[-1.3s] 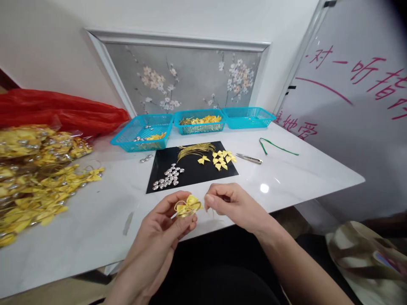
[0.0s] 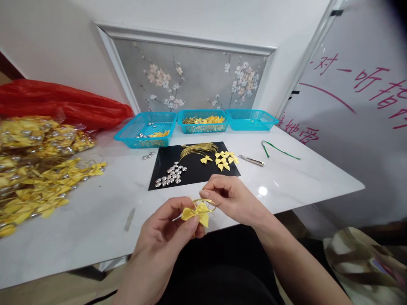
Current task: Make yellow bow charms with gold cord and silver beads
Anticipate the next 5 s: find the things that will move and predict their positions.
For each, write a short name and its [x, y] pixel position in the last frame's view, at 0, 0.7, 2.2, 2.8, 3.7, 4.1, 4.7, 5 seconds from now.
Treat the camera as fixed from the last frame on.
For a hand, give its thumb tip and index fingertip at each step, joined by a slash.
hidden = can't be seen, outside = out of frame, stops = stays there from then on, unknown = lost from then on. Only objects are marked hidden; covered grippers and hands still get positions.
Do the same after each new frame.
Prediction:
yellow bow charm with gold cord loop: [196, 213] [198, 214] [199, 200] [200, 199] [194, 191] [195, 196] [199, 203] [202, 206]
thin yellow thread: [211, 208] [209, 202] [211, 174] [222, 200] [209, 176] [198, 205] [198, 219] [214, 202]
left hand: [198, 213]/[195, 207] [202, 215]/[195, 216] [204, 205]/[194, 200] [204, 205]/[200, 196] [191, 192]/[193, 190] [191, 200]/[194, 194] [198, 203]/[196, 204] [199, 200]/[196, 204]
right hand: [200, 194]/[205, 203] [204, 189]/[206, 199] [218, 156]/[215, 166] [213, 190]/[218, 197] [207, 160]/[201, 167] [203, 198]/[191, 204] [207, 209]/[194, 212] [225, 185]/[216, 181]

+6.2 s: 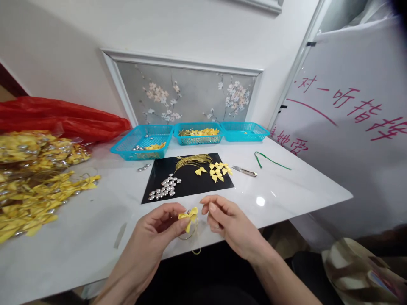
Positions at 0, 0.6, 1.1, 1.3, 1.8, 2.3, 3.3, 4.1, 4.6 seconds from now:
yellow bow charm with gold cord loop: [189, 218] [192, 207] [188, 207] [189, 205] [192, 205] [191, 204] [190, 207] [190, 204] [189, 201]
thin yellow thread: [196, 241] [195, 221] [192, 218] [190, 217] [188, 223] hidden hidden hidden hidden
left hand: [192, 218]/[187, 217] [187, 212]/[189, 212] [183, 215]/[194, 213] [182, 213]/[193, 212] [190, 207]/[196, 213] [194, 211]/[195, 213] [193, 208]/[190, 216] [194, 205]/[195, 214] [192, 208]/[194, 215]
right hand: [205, 205]/[201, 208] [204, 197]/[201, 202] [195, 203]/[195, 215] [194, 203]/[193, 215] [192, 223]/[183, 232] [178, 269]/[158, 267] [200, 207]/[191, 211] [198, 208]/[188, 209] [194, 200]/[189, 208]

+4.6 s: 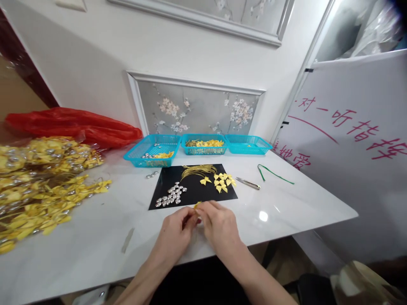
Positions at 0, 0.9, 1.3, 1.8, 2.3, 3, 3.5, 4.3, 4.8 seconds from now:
yellow bow charm with gold cord loop: [197, 208] [196, 218] [195, 223] [200, 226] [203, 223] [199, 208] [203, 204] [185, 210] [189, 209]
thin yellow thread: hidden [216, 197] [219, 199] [227, 197] [231, 196] hidden hidden [217, 199] [218, 200]
left hand: [199, 214]/[201, 222] [195, 220]/[189, 229] [193, 226]/[188, 233] [195, 218]/[193, 223] [198, 219]/[198, 223] [197, 208]/[201, 213] [200, 212]/[199, 224] [185, 200]/[177, 212] [186, 199]/[184, 195]
right hand: [202, 208]/[197, 215] [241, 172]/[241, 180] [249, 167]/[250, 177] [253, 170]/[253, 179] [270, 168]/[268, 175] [224, 193]/[222, 195] [206, 210]/[209, 225] [238, 198]/[227, 197] [251, 186]/[240, 182]

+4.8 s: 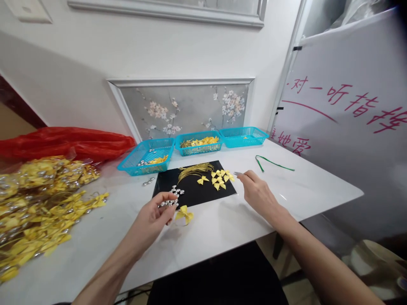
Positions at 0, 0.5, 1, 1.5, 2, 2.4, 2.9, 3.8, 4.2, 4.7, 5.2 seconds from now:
yellow bow charm with gold cord loop: [184, 214] [187, 214] [183, 203] [172, 206] [176, 210] [192, 217] [196, 225] [193, 216] [192, 217] [191, 222] [190, 222]
metal thread snips: [237, 174] [237, 174] [237, 174] [237, 174] [237, 174] [237, 174] [237, 174] [247, 171] [212, 223] [209, 221] [208, 220]
thin yellow thread: [216, 200] [216, 195] [207, 194] [205, 194] [209, 197] [209, 206] [208, 223] [211, 212] hidden hidden hidden
left hand: [180, 205]/[179, 200] [191, 211]/[187, 217] [184, 200]/[184, 199] [173, 202]/[172, 207] [182, 206]/[177, 211] [199, 220]/[188, 207] [198, 226]/[196, 221] [200, 213]/[196, 209] [199, 216]/[193, 210] [197, 222]/[191, 216] [197, 221]/[190, 216]
right hand: [248, 181]/[236, 178] [248, 172]/[234, 169] [230, 175]/[230, 169] [247, 171]/[248, 165] [246, 168]/[247, 164] [197, 218]/[192, 217] [206, 216]/[204, 224] [242, 173]/[244, 168] [217, 229]/[206, 226] [215, 229]/[206, 220] [213, 227]/[204, 220]

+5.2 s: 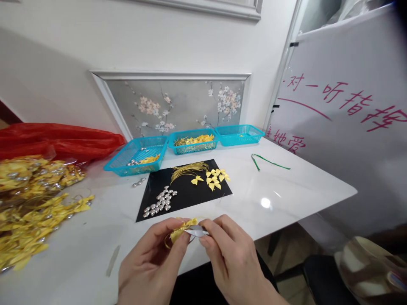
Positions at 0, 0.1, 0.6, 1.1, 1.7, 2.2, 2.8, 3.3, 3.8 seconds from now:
yellow bow charm with gold cord loop: [181, 230] [182, 229] [182, 226] [184, 216] [182, 222] [182, 224] [172, 218] [179, 224] [182, 231]
metal thread snips: [199, 232] [199, 231] [196, 227] [209, 214] [198, 226] [194, 225] [250, 183] [253, 189] [253, 189]
left hand: [189, 229]/[181, 222] [190, 228]/[181, 221] [189, 226]/[180, 219] [190, 214]/[181, 209] [186, 221]/[179, 216] [188, 223]/[180, 218] [179, 215]/[173, 210] [189, 222]/[186, 213] [193, 227]/[183, 204]
right hand: [206, 236]/[197, 227] [205, 234]/[195, 226] [203, 230]/[191, 230] [216, 214]/[207, 213] [205, 230]/[194, 224] [202, 227]/[191, 228] [255, 187]/[248, 183] [194, 222]/[192, 222] [192, 226]/[192, 233]

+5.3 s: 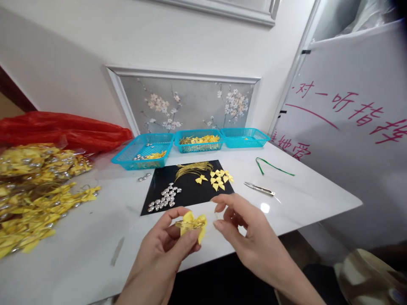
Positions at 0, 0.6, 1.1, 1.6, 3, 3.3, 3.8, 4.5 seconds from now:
left hand: [199, 224]/[190, 213] [200, 228]/[198, 223] [200, 227]/[200, 221] [196, 231]/[193, 220] [194, 232]/[191, 220] [187, 230]/[189, 229] [186, 232]/[191, 231] [189, 232]/[176, 208]
right hand: [216, 224]/[210, 207] [211, 221]/[211, 225] [203, 223]/[195, 238] [209, 241]/[204, 208] [205, 227]/[198, 230] [205, 231]/[200, 234] [204, 228]/[202, 231] [204, 227]/[204, 227]

